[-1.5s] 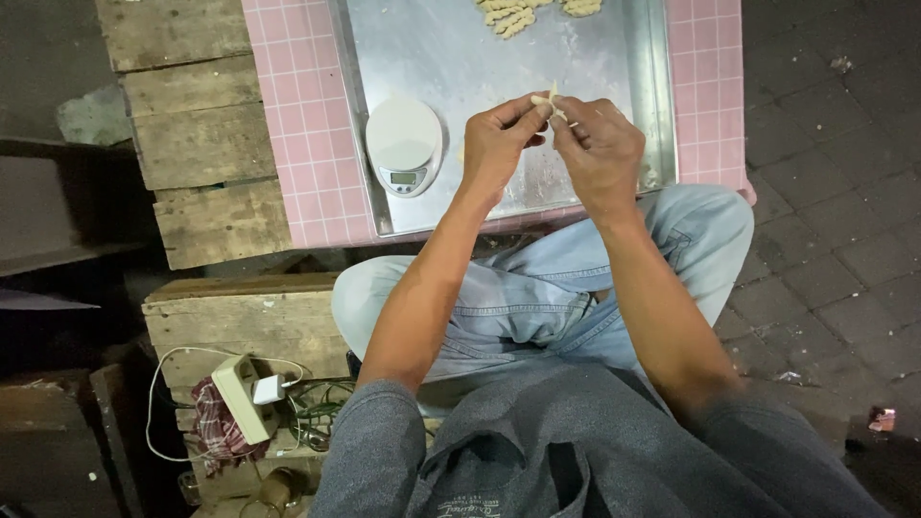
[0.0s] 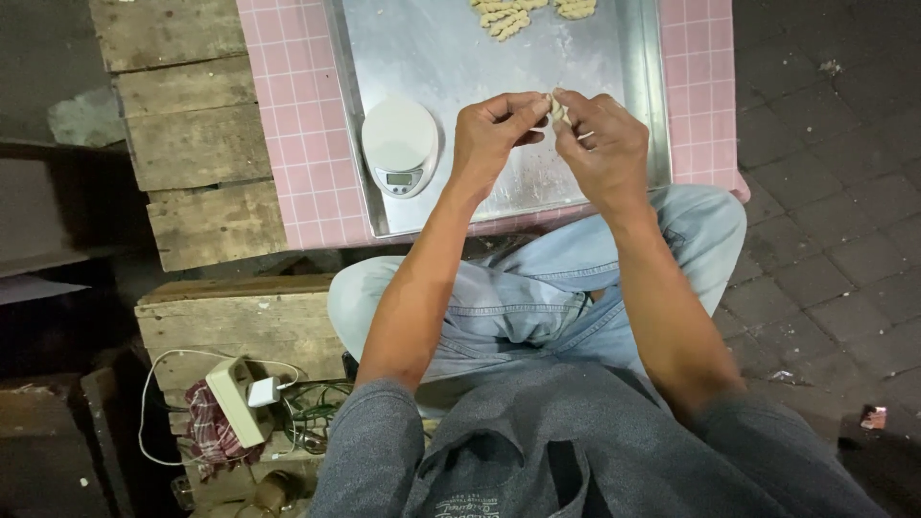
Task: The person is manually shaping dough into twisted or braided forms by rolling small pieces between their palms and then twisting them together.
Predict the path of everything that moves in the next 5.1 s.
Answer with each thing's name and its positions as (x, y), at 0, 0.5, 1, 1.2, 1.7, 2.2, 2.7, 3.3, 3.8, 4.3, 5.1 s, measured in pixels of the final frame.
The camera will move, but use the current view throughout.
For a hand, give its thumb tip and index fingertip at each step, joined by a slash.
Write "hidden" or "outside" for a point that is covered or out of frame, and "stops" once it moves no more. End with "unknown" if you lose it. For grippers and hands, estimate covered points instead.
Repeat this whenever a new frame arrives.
small rolled dough piece: (555, 109) (553, 111) (530, 94) (527, 48) hidden hidden hidden hidden hidden hidden hidden
pale dough lump: hidden hidden hidden hidden hidden (530, 139) (497, 145) (496, 154) hidden hidden hidden
small pale dough piece: hidden hidden hidden hidden hidden hidden (559, 147) (553, 156) (529, 150) (531, 136) (533, 129)
left hand: (543, 104)/(549, 100) (534, 105)/(538, 96) (492, 104)/(480, 93) (488, 123)/(474, 116) (472, 155)/(469, 146) (544, 148)/(533, 135) (503, 151)/(494, 135) (481, 137)/(482, 126) (518, 147)/(513, 137) (529, 131)/(525, 130) (530, 126)/(527, 124)
right hand: (560, 121)/(555, 95) (557, 121)/(563, 105) (542, 89)/(539, 83) (537, 43)/(536, 33) (528, 109)/(529, 98) (534, 158)/(544, 140) (558, 149)/(560, 136) (557, 150)/(556, 144) (541, 160)/(547, 136) (535, 145)/(537, 120) (535, 138)/(538, 124)

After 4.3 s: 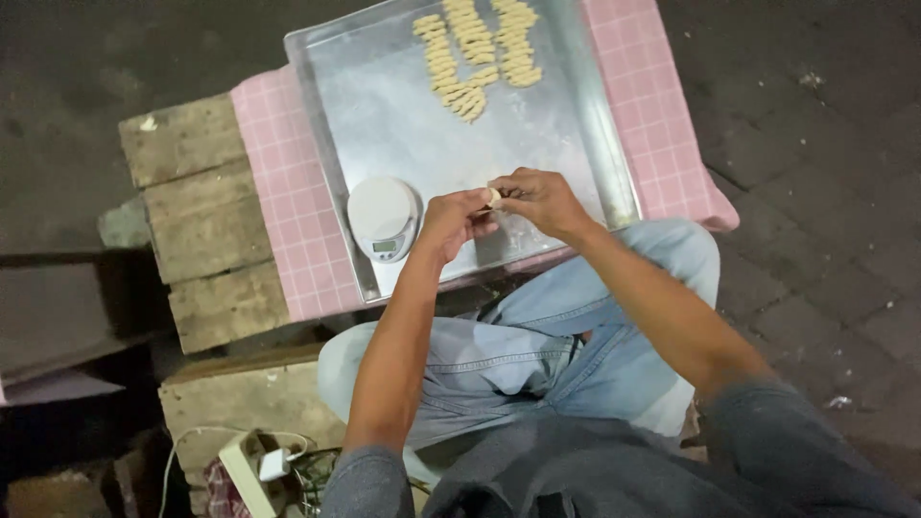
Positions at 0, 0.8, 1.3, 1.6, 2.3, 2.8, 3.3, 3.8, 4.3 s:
right hand: (495, 206)/(494, 184) (497, 198)/(499, 186) (492, 196)/(492, 183) (497, 196)/(495, 186) (509, 185)/(505, 186) (501, 189)/(499, 184) (492, 198)/(496, 178) (506, 194)/(507, 181) (498, 191)/(499, 172)

